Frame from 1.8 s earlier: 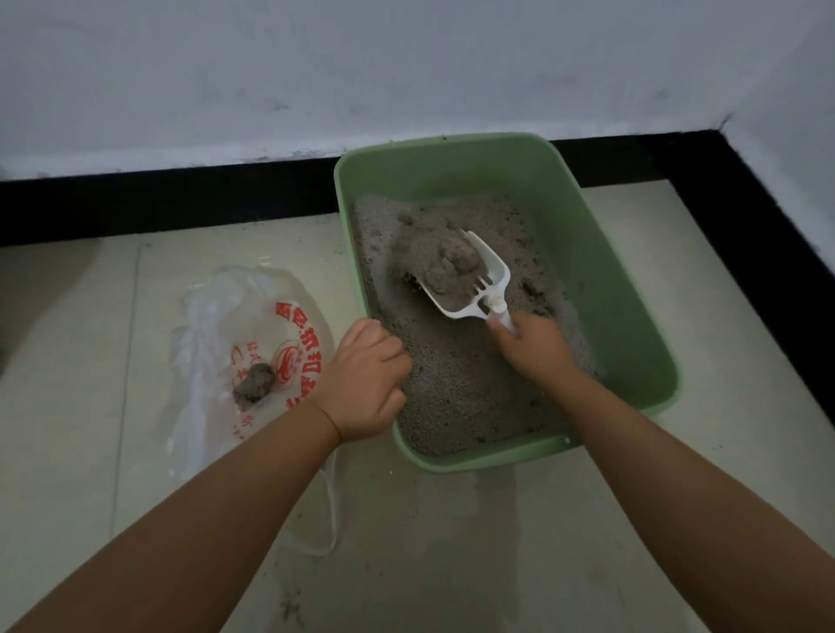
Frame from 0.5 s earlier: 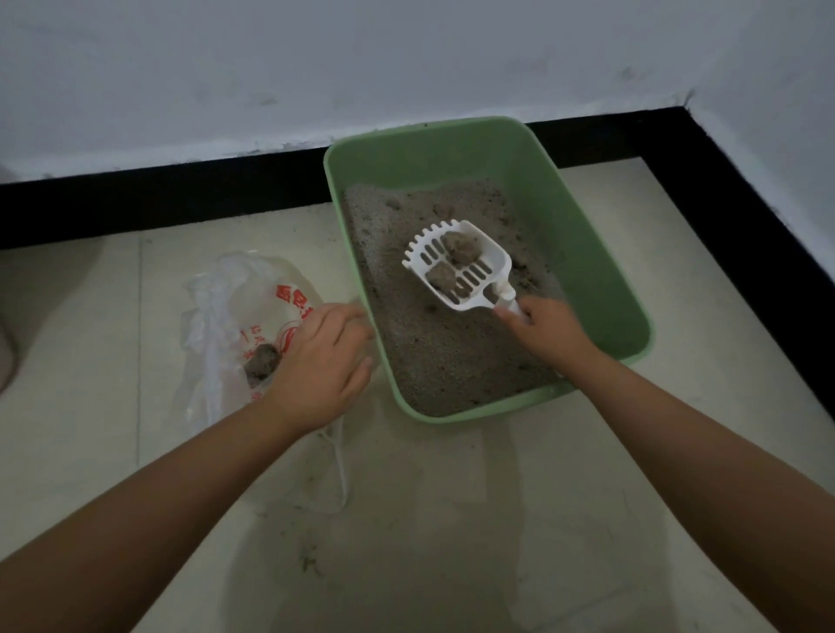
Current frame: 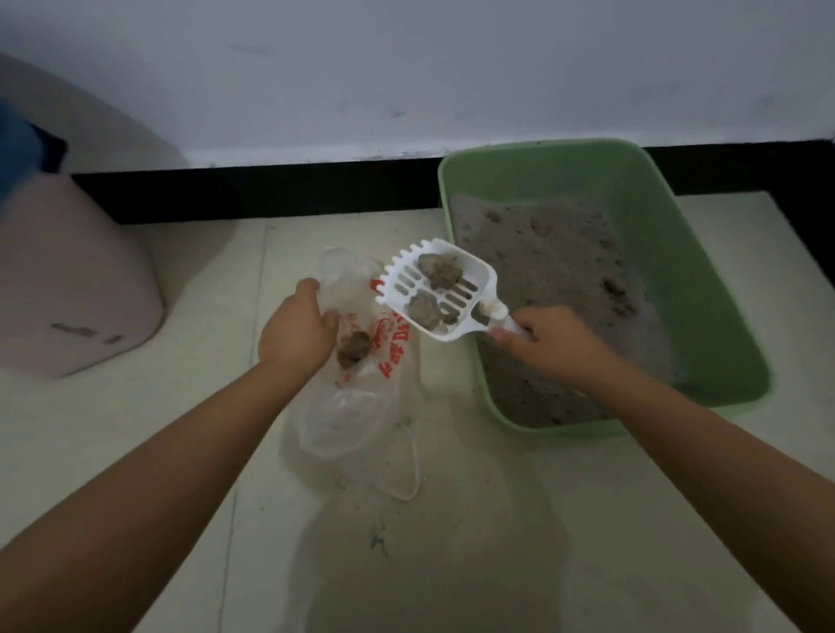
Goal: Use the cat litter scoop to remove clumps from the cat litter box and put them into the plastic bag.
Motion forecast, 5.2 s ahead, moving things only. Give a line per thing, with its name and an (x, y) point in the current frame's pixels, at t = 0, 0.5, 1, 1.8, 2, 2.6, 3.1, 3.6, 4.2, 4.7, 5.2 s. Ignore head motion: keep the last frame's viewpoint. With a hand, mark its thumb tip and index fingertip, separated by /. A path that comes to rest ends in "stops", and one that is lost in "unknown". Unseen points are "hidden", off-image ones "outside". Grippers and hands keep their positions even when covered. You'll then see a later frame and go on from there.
white slotted litter scoop: (450, 296) (355, 328) (379, 276) (588, 362) (563, 339) (535, 288) (562, 285) (645, 331) (663, 353) (633, 317) (623, 242)
clear plastic bag with red print: (359, 359) (346, 355) (338, 350) (332, 338) stops
pair of large gray litter clumps: (433, 287) (342, 340) hidden hidden hidden hidden hidden hidden hidden hidden hidden
left hand: (329, 303)/(309, 282) (279, 290)/(286, 299) (258, 292)/(264, 291) (494, 356)/(478, 372) (495, 356)/(483, 365) (492, 360)/(491, 360) (492, 360)/(482, 363) stops
right hand: (488, 326)/(527, 348) (435, 407)/(425, 379) (420, 314)/(432, 319) (617, 384)/(658, 401) (581, 360)/(608, 376) (553, 323)/(575, 342) (589, 326)/(616, 347) (690, 352)/(734, 368) (698, 364)/(698, 385) (652, 346)/(650, 347) (629, 285)/(640, 298)

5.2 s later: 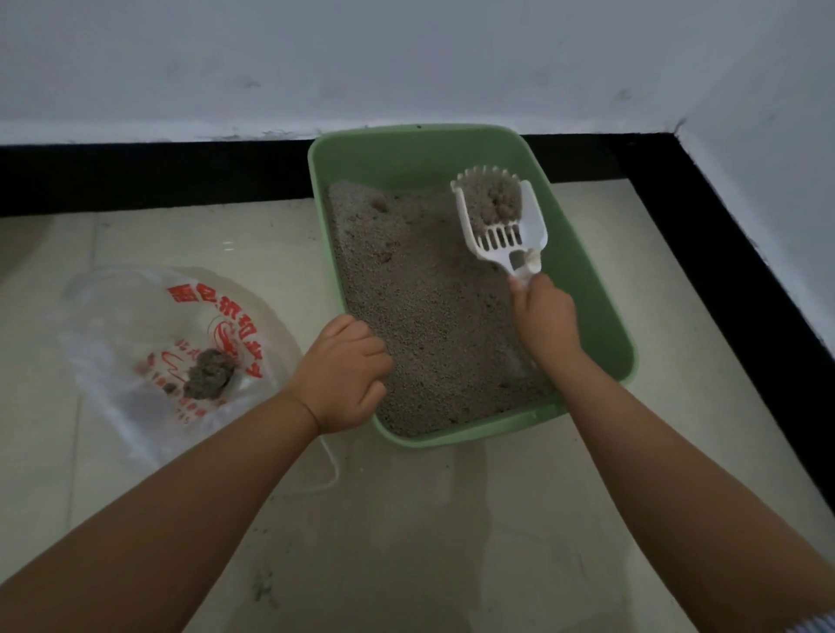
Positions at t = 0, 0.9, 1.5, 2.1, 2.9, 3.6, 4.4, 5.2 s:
white slotted litter scoop: (505, 232) (458, 252) (228, 297) (158, 374) (175, 352) (538, 282) (523, 306) (435, 276)
clear plastic bag with red print: (180, 363) (180, 363) (194, 368) (171, 380) (168, 361) stops
bunch of small litter clumps: (496, 202) (457, 262) (271, 297) hidden hidden (165, 375) stops
left hand: (382, 369)/(365, 376) (384, 375)/(360, 384) (59, 342)/(43, 319) (22, 356)/(46, 344) (109, 308)/(77, 278) (342, 309)/(338, 313) (362, 314)/(348, 322) (364, 313)/(351, 321)
right hand: (513, 276)/(525, 288) (483, 292)/(499, 303) (290, 335)/(309, 322) (251, 397)/(254, 381) (261, 358)/(259, 340) (557, 297)/(580, 315) (549, 320)/(571, 346) (444, 295)/(448, 304)

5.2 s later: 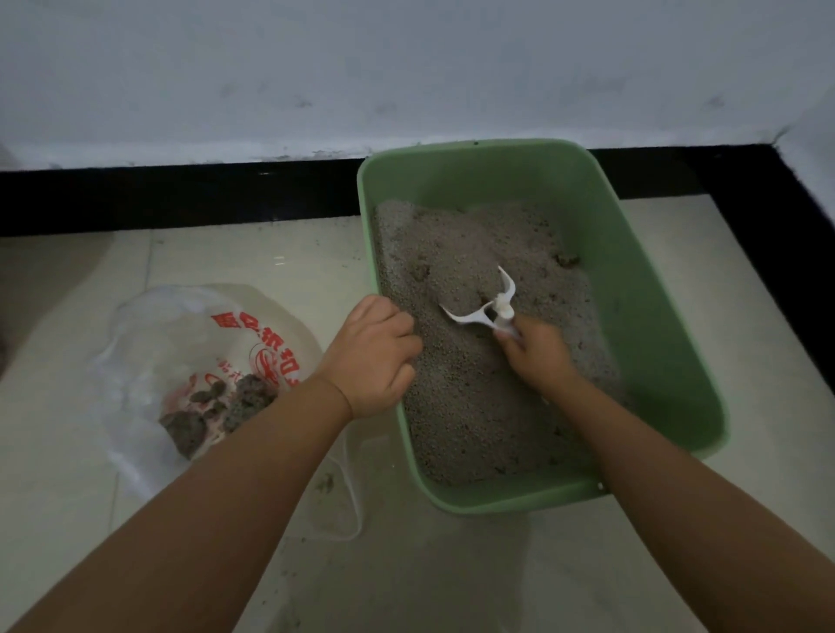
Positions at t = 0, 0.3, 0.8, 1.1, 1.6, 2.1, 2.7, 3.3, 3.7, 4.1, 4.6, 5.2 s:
white slotted litter scoop: (487, 305) (516, 271) (523, 283) (532, 288) (492, 343) (448, 301) (504, 253) (522, 311) (456, 318) (245, 354) (195, 415) (200, 421)
clear plastic bag with red print: (206, 385) (206, 385) (206, 385) (206, 385) (206, 385) (206, 385) (206, 385) (206, 385) (206, 385) (221, 411) (195, 429) (193, 397)
small gray litter clump: (420, 271) (420, 271) (420, 271) (420, 271) (420, 271) (430, 279) (509, 257) (514, 311) (450, 331) (242, 354) hidden hidden
left hand: (409, 351)/(394, 356) (408, 353)/(393, 358) (407, 355)/(392, 360) (409, 356)/(393, 359) (409, 357)/(393, 363) (410, 352)/(396, 360) (407, 356)/(390, 367) (423, 391)/(418, 388) (260, 347)/(235, 290) (88, 384)/(84, 357) (29, 411)/(56, 388) (131, 400)/(185, 349)
right hand: (496, 327)/(499, 336) (538, 317)/(548, 328) (556, 337)/(556, 337) (566, 341)/(566, 329) (528, 376)/(533, 381) (468, 328)/(475, 330) (528, 304)/(529, 319) (560, 357)/(560, 352) (495, 366)/(515, 396) (307, 393)/(309, 359) (284, 429)/(290, 427) (296, 419)/(280, 410)

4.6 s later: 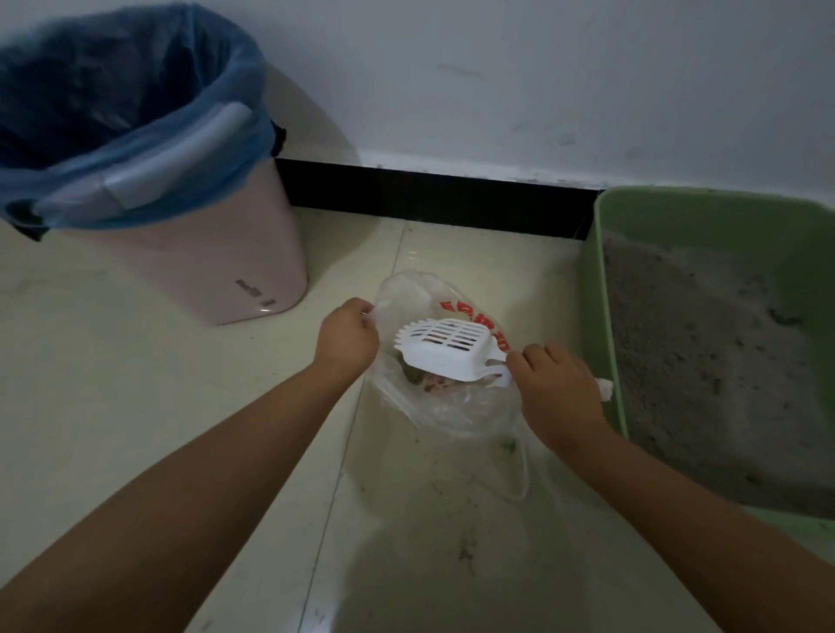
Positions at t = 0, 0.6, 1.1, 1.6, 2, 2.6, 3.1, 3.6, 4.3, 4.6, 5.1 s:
white slotted litter scoop: (458, 352) (479, 353) (574, 313) outside (820, 372) (764, 304) (754, 279) (763, 322) (752, 342) (674, 314) (476, 342)
clear plastic bag with red print: (444, 365) (470, 342) (470, 342) (470, 342) (470, 342) (470, 342) (470, 342) (470, 342) (470, 342) (470, 342) (449, 362)
pair of brownish litter clumps: hidden hidden hidden (806, 315) (806, 315) (771, 265) (756, 260) (756, 321) (745, 333) (661, 303) (468, 329)
left hand: (360, 319)/(366, 311) (429, 328)/(460, 305) (459, 294)/(473, 264) (644, 352)/(624, 345) (619, 332)/(600, 335) (622, 330)/(603, 335) (620, 329)/(599, 333) (621, 339)/(598, 343) (644, 386)/(592, 382) (520, 325)/(512, 286) (379, 311)/(376, 316)
right hand: (528, 379)/(517, 384) (549, 372)/(536, 363) (665, 365)/(658, 363) outside outside (797, 332)/(796, 341) (769, 318)/(773, 324) (787, 371)/(794, 404) (787, 393)/(813, 431) (712, 360)/(756, 396) (521, 371)/(520, 372)

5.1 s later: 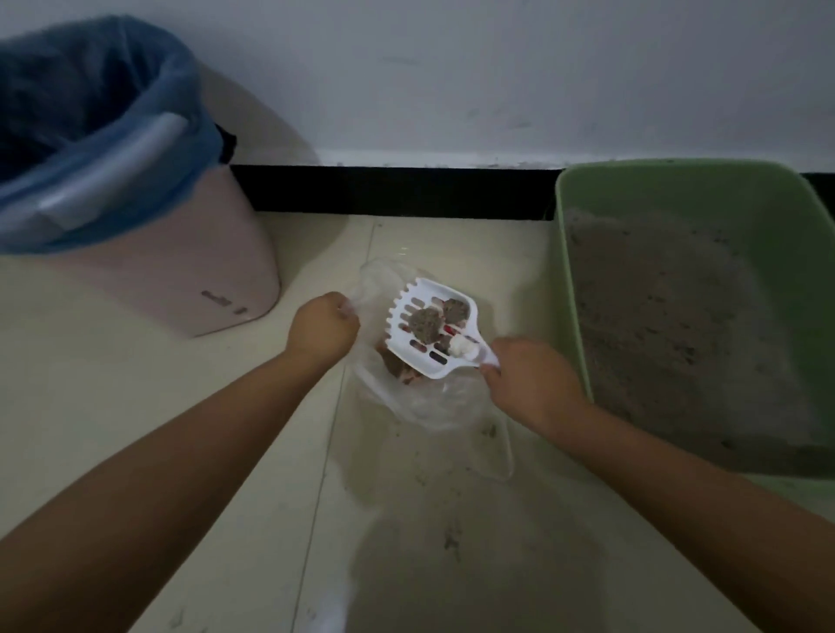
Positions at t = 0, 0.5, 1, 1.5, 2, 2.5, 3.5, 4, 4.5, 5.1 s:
white slotted litter scoop: (440, 333) (416, 305) (689, 278) (715, 367) (622, 278) (639, 257) (740, 283) (762, 302) (715, 292) (645, 261)
clear plastic bag with red print: (420, 355) (406, 344) (390, 326) stops
pair of brownish litter clumps: (437, 320) (411, 350) (411, 350) (411, 350) (411, 350) (411, 350) (411, 350) hidden hidden hidden
left hand: (344, 310)/(343, 315) (329, 312)/(332, 322) (511, 322)/(505, 323) (603, 364)/(575, 366) (596, 369)/(590, 360) (593, 367)/(574, 366) (595, 372)/(568, 371) (613, 365)/(594, 360) (591, 306)/(560, 319) (590, 298)/(571, 308)
right hand: (485, 357)/(486, 358) (497, 372)/(492, 358) (730, 312)/(740, 334) (745, 370)/(782, 408) (626, 279)/(623, 275) (651, 281)/(660, 303) (773, 340)/(813, 375) (796, 341)/(828, 374) (737, 314)/(778, 333) (651, 274)/(660, 295)

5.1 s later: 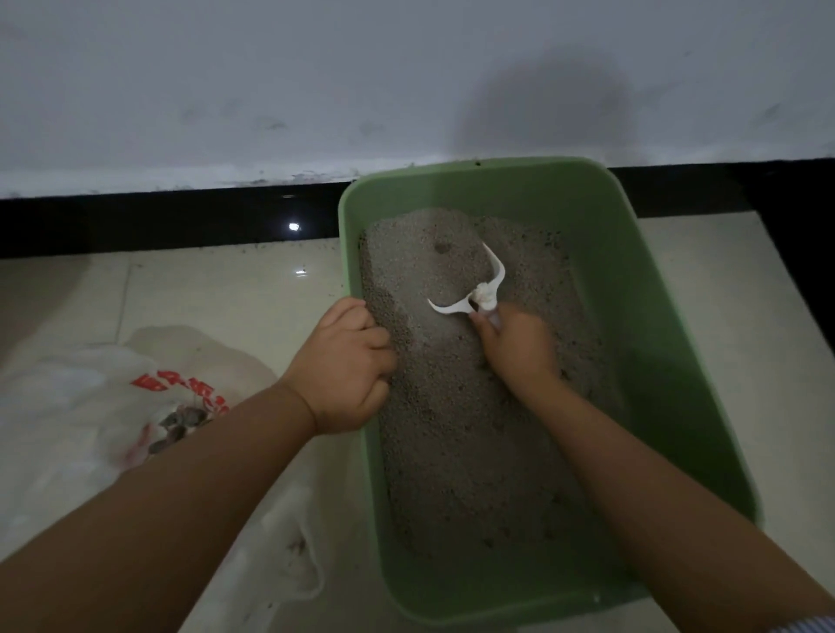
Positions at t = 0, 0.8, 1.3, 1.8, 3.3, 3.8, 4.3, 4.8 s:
white slotted litter scoop: (470, 286) (528, 300) (543, 317) (464, 289) (551, 311) (583, 399) (569, 423) (462, 361)
cluster of brown litter lumps: (442, 247) (523, 296) (540, 323) (454, 293) (542, 312) (580, 395) (560, 418) hidden
left hand: (387, 367)/(375, 373) (385, 374)/(369, 385) (384, 380)/(374, 387) (374, 382)/(376, 358) (371, 393)/(352, 380) (375, 409)/(357, 402) (374, 400)/(362, 399) (377, 406)/(381, 400)
right hand: (474, 305)/(491, 322) (556, 357)/(579, 390) (582, 359)/(592, 379) (487, 298)/(512, 324) (577, 362)/(591, 389) (627, 424)/(666, 457) (601, 438)/(649, 480) (472, 369)/(495, 398)

